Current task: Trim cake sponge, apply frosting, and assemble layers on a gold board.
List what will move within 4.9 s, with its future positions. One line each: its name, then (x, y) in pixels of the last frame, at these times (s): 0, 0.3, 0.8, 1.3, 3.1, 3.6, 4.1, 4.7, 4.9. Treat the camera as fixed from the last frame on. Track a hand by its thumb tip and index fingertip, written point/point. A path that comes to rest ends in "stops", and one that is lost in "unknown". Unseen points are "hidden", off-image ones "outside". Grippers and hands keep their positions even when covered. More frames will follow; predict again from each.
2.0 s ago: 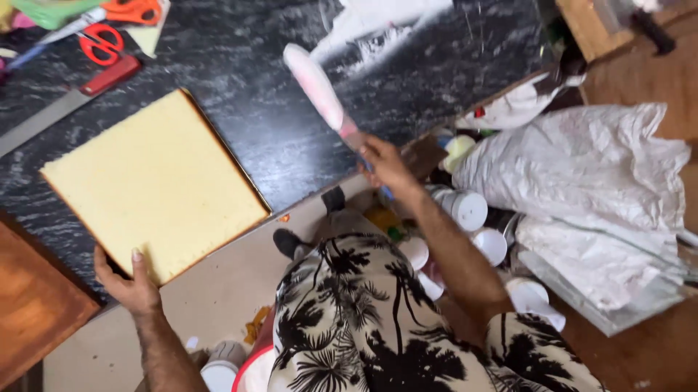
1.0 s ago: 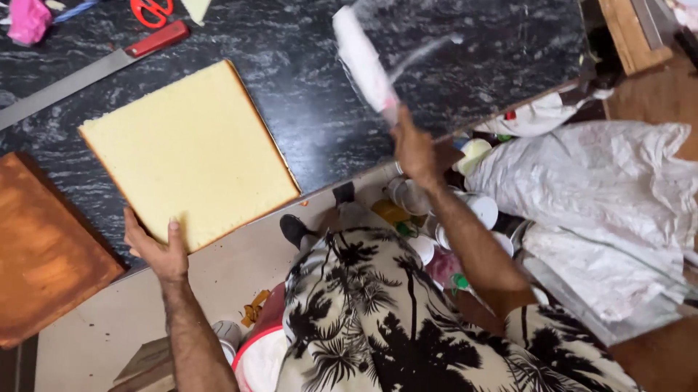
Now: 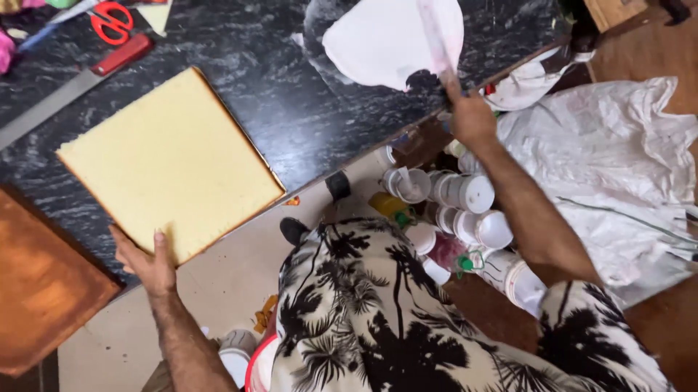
blue-handled palette knife: (444, 60) (481, 60) (365, 88) (365, 69) (441, 43) (441, 43) (441, 43) outside outside
yellow sponge layer on gold board: (171, 169) (171, 169) (156, 162) (157, 153) hidden hidden hidden (177, 72) (177, 72)
white paper slip: hidden hidden hidden hidden (633, 153) (633, 153) outside hidden hidden
left hand: (161, 234)/(110, 230) (166, 238)/(114, 234) (157, 236)/(97, 232) (154, 219)/(98, 214) unknown
right hand: (465, 111)/(457, 81) (479, 101)/(481, 80) (384, 122)/(380, 110) (381, 106)/(381, 84) unknown

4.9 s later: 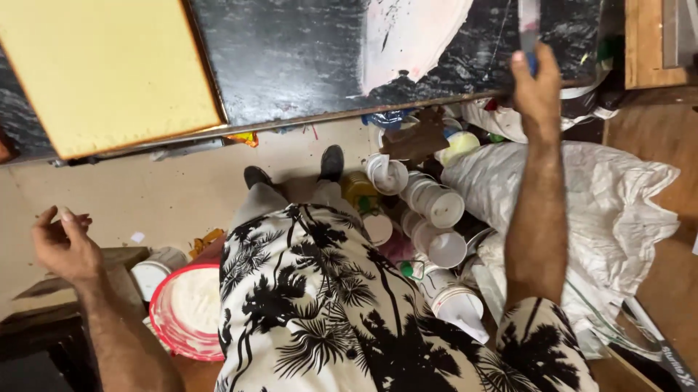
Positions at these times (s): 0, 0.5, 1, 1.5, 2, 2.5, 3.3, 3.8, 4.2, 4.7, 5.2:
blue-handled palette knife: (529, 22) (504, 76) (342, 89) (266, 18) (218, 14) (157, 17) (113, 35) (508, 79) (404, 13) (442, 61) (373, 43)
yellow sponge layer on gold board: (109, 60) (109, 60) (109, 60) outside outside outside outside outside outside outside outside
left hand: (64, 218)/(56, 209) (30, 166)/(8, 147) (155, 126)/(97, 51) (163, 110)/(101, 43) (142, 102)/(78, 37) (135, 88)/(65, 28) (140, 90)/(63, 28) (135, 107)/(45, 57) (142, 109)/(55, 62) (139, 95)/(48, 43) (155, 107)/(79, 72)
right hand: (514, 65)/(526, 39) (506, 114)/(517, 86) (339, 120)/(347, 93) (271, 64)/(271, 33) (216, 66)/(218, 31) (192, 102)/(186, 68) (158, 105)/(153, 74) (485, 113)/(502, 96) (401, 71)/(421, 53) (415, 105)/(425, 89) (379, 93)/(376, 93)

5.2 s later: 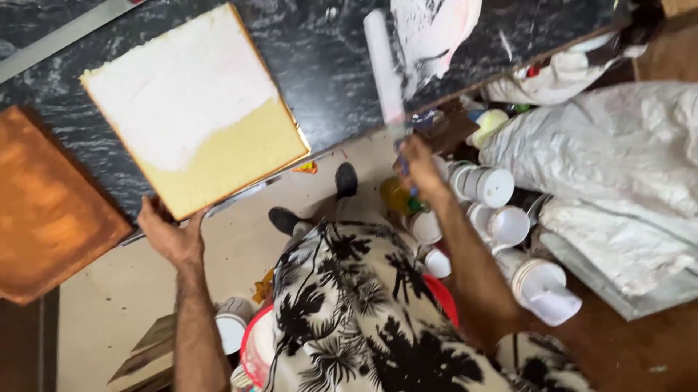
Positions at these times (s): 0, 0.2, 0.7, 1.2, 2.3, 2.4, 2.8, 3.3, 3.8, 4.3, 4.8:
blue-handled palette knife: (388, 96) (447, 73) (462, 90) (312, 112) (346, 115) (366, 106) (302, 173) (267, 175) (236, 171) (362, 51) (219, 91)
yellow sponge layer on gold board: (196, 111) (203, 106) (194, 88) (227, 102) (242, 103) (248, 104) (247, 107) (253, 116) (244, 126) (245, 97) (241, 101)
left hand: (207, 202)/(144, 193) (203, 198)/(145, 196) (205, 184)/(145, 170) (224, 164)/(169, 131) (235, 153)/(169, 117) (235, 151)/(171, 116) (234, 146)/(170, 117) (234, 150)/(175, 118) (229, 155)/(166, 126) (236, 160)/(179, 125) (235, 155)/(177, 123)
right hand: (404, 142)/(400, 141) (455, 103)/(450, 103) (466, 132)/(481, 104) (357, 168)/(349, 143) (358, 153)/(358, 132) (374, 143)/(375, 121) (345, 224)/(337, 203) (317, 223)/(307, 200) (297, 215)/(282, 195) (379, 79)/(369, 54) (248, 116)/(245, 90)

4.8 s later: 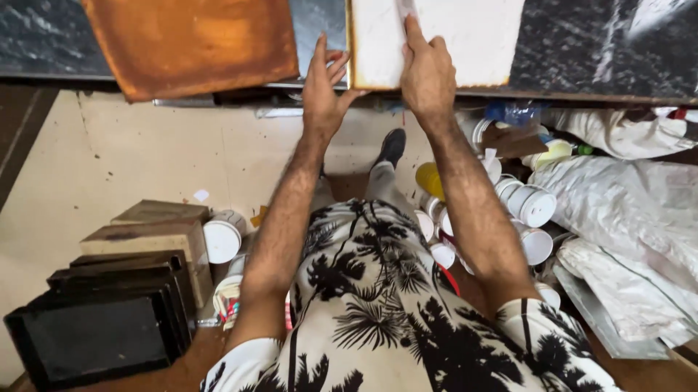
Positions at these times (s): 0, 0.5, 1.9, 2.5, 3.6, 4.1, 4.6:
blue-handled palette knife: (408, 11) (415, 142) (651, 30) stops
yellow sponge layer on gold board: (438, 27) (431, 53) (463, 16) (463, 16) hidden hidden hidden
brown-crusted sponge layer: (194, 33) (194, 33) (239, 38) (200, 24) outside outside outside
left hand: (366, 92)/(324, 38) (365, 89)/(320, 37) (223, 84)/(173, 60) (148, 40)/(125, 24) (432, 31)/outside (416, 89)/(382, 61) (407, 81)/(349, 37)
right hand: (411, 50)/(417, 21) (455, 201)/(449, 175) (561, 52)/(570, 23) (269, 46)/(283, 12) (576, 26)/outside (550, 75)/(582, 33) (436, 19)/outside

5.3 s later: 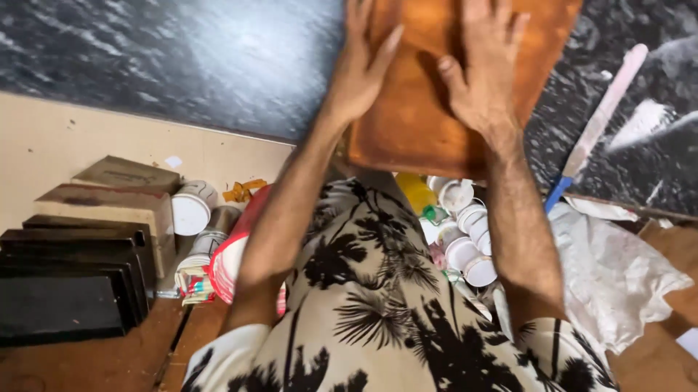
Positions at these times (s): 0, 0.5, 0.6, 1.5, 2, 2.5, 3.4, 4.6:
brown-crusted sponge layer: (453, 65) (435, 101) (431, 92) (413, 108) (376, 135) (355, 129) (355, 110) (390, 120)
left hand: (400, 45)/outside (343, 146)/(282, 127) (350, 172)/(290, 156) (332, 128)/(279, 85) (300, 140)/(258, 91) (340, 127)/(287, 79) (459, 84)/(437, 36) (414, 127)/(401, 80)
right hand: (437, 63)/outside (522, 116)/(541, 90) (488, 144)/(525, 118) (444, 129)/(509, 71) (352, 139)/(380, 65) (357, 120)/(399, 56) (534, 133)/(541, 110) outside

